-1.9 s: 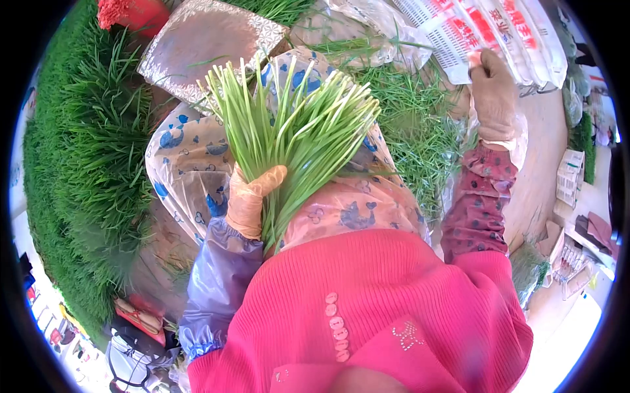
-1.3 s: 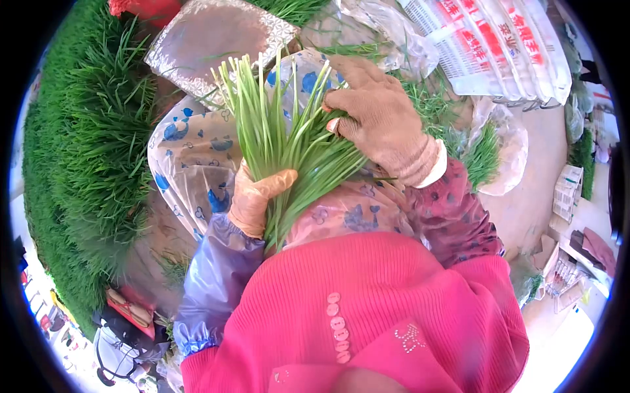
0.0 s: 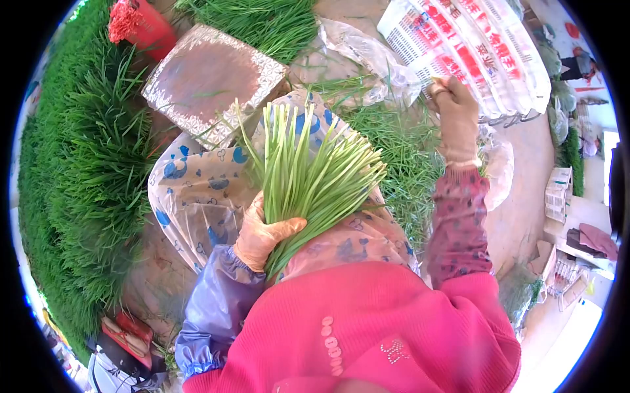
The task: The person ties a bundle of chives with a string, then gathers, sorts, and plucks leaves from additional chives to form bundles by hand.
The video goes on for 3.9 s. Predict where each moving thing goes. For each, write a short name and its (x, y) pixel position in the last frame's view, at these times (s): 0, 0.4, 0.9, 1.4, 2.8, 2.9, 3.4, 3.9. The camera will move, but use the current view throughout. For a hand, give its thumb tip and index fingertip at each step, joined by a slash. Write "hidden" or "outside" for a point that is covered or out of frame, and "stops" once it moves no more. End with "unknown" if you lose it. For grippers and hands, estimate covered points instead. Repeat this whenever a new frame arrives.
bunch of trimmed chives: (300, 192) (316, 191) (312, 199) (301, 186) (293, 197) (293, 194) (287, 193) (285, 188)
left hand: (306, 224)/(296, 185) (314, 231)/(303, 183) (314, 227)/(305, 181) (298, 218)/(292, 191) (297, 236)/(290, 200) (298, 233)/(287, 197) (304, 228)/(285, 190) (303, 225)/(284, 189)
right hand: (430, 86)/(427, 80) (333, 105)/(318, 102) (335, 143)/(334, 126) (458, 101)/(448, 101) (420, 96)/(413, 90) (418, 123)/(409, 114) (386, 108)/(387, 99) (347, 171)/(353, 154)

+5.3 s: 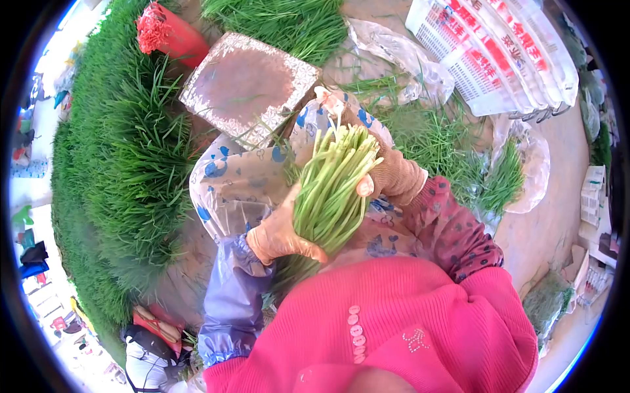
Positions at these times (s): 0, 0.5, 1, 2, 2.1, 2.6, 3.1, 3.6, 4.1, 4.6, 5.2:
bunch of trimmed chives: (327, 201) (342, 193) (389, 120) (249, 222) (257, 215) (266, 212) (83, 154) (120, 119) (111, 118) (139, 110) (194, 36)
left hand: (326, 267)/(325, 178) (351, 236)/(310, 163) (330, 220)/(266, 145) (224, 210)/(237, 106) (225, 193)/(246, 128) (256, 165)/(238, 115) (56, 107)/(45, 87) (65, 57)/(72, 34) (57, 82)/(54, 58) (60, 74)/(60, 58) outside
right hand: (362, 196)/(326, 100) (330, 234)/(306, 145) (557, 42)/(523, 13) (194, 187)/(164, 114) (187, 183)/(149, 107) (184, 159)/(154, 102) (243, 80)/(230, 3) (186, 100)/(137, 104) (350, 99)/(339, 93) (285, 138)/(269, 119) (201, 86)/outside

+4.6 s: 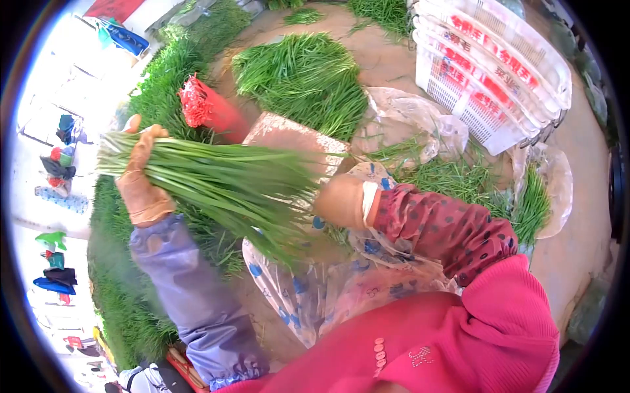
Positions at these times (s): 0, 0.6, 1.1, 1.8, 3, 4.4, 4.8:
bunch of trimmed chives: (217, 177) (261, 132) (261, 130) (267, 160) (290, 195) (395, 159) (453, 172)
left hand: (150, 136)/(142, 121) (227, 101)/(208, 78) (227, 151)/(246, 123) (259, 154)/(267, 142) (255, 330)/(260, 323) (290, 298)/(301, 285) (319, 133)/(327, 130)
right hand: (325, 203)/(312, 189) (265, 165)/(268, 93) (286, 125)/(270, 113) (288, 146)/(258, 143) (316, 196)/(275, 174) (468, 209)/(467, 164) (464, 183)/(464, 144)

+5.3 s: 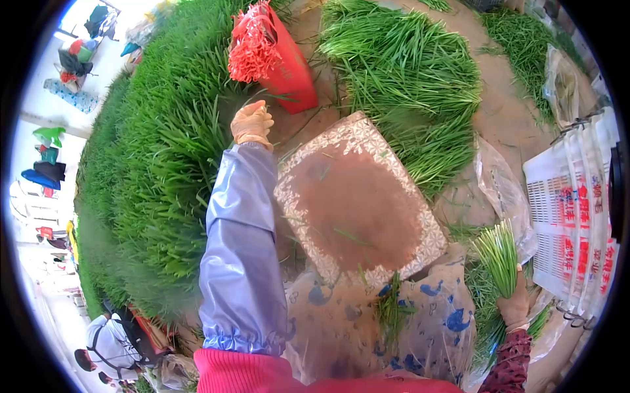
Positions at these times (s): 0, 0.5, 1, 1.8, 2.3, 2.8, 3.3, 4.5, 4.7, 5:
bunch of trimmed chives: (505, 275) (497, 269) (498, 271) (515, 267) (410, 229) (397, 207) (383, 228) (384, 230) stops
red string: hidden hidden (290, 64) (345, 231) (367, 182) stops
bunch of leafy chives: hidden hidden hidden hidden hidden hidden hidden (427, 152) (439, 153) (421, 171)
left hand: (264, 103)/(263, 101) (283, 52)/(288, 60) (298, 84)/(302, 90) (306, 187)/(314, 188) (306, 143)/(321, 130) (339, 238)/(360, 180) (340, 241)/(357, 193) (340, 240)/(354, 194) (343, 240)/(352, 193) (349, 236)/(357, 191)
right hand: (504, 297)/(522, 266) (499, 281)/(509, 250) (500, 281)/(513, 251) (513, 288)/(530, 257) (430, 226)/(420, 211) (377, 219)/(364, 196) (425, 179)/(416, 167) (430, 157)/(425, 144) (437, 149)/(437, 137) (425, 174)/(420, 166)

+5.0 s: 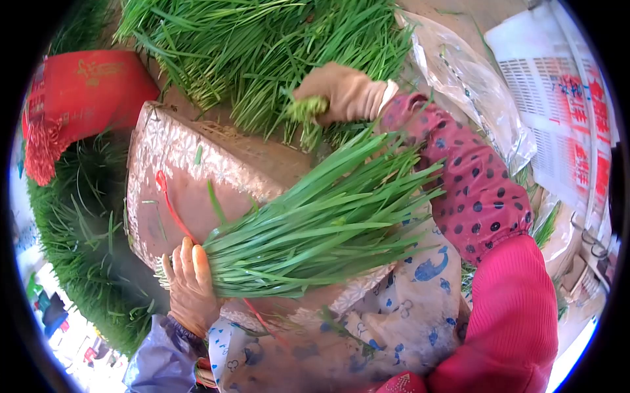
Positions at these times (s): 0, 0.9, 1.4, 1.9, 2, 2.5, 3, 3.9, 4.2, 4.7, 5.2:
bunch of trimmed chives: (295, 236) (298, 240) (300, 236) (344, 256) stops
bunch of leafy chives: (309, 116) (319, 115) (329, 47) (384, 37) (387, 40) (406, 49) (523, 125) (541, 364) outside (371, 366) outside
few loose chive stalks: (440, 150) (440, 150) (440, 150) (440, 150) (440, 150) (440, 150) (440, 150) (440, 150) (440, 150) (440, 150) (467, 221)
clear plastic sheet: (463, 84) (463, 84) (463, 84) (463, 84) (463, 84) (463, 84) (463, 84) (463, 84) (463, 84) (463, 84) (485, 191)
left hand: (237, 291)/(196, 247) (229, 283)/(201, 251) (230, 286)/(195, 247) (269, 327)/(194, 180) (320, 229)/(265, 62) (394, 70)/(393, 36) (509, 321)/(268, 60) outside/(529, 364) outside/(475, 372) outside/(396, 289) outside
right hand: (319, 117)/(303, 108) (306, 133)/(302, 133) (306, 54)/(307, 34) (368, 28)/(369, 17) (371, 31)/(370, 19) (393, 40)/(397, 26) (584, 108)/(572, 88) outside (507, 226)/(503, 215) (477, 155)/(474, 140) (485, 252)/(484, 244)

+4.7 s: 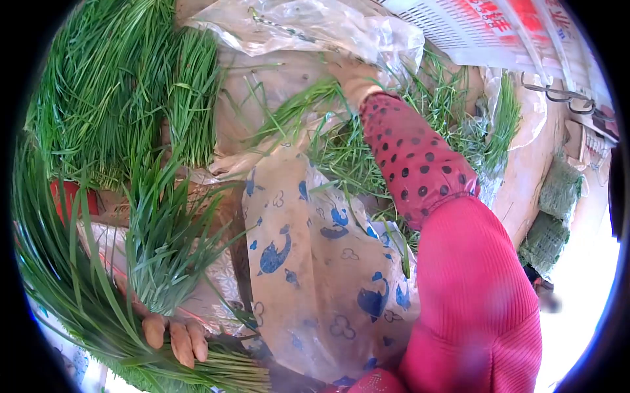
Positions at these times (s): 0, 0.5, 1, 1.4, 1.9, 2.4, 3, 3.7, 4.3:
bunch of leafy chives: (103, 314) outside hidden outside outside outside hidden outside hidden
few loose chive stalks: (300, 106) (392, 146) (450, 176) (538, 249) outside hidden hidden hidden hidden
clear plastic sheet: (305, 39) (363, 104) (430, 125) stops
left hand: (144, 354)/(118, 279) outside unknown
right hand: (344, 78)/(333, 66) (432, 169)/(429, 160) (505, 183)/(503, 173) (527, 283)/(527, 264) outside outside/(421, 388) outside outside unknown

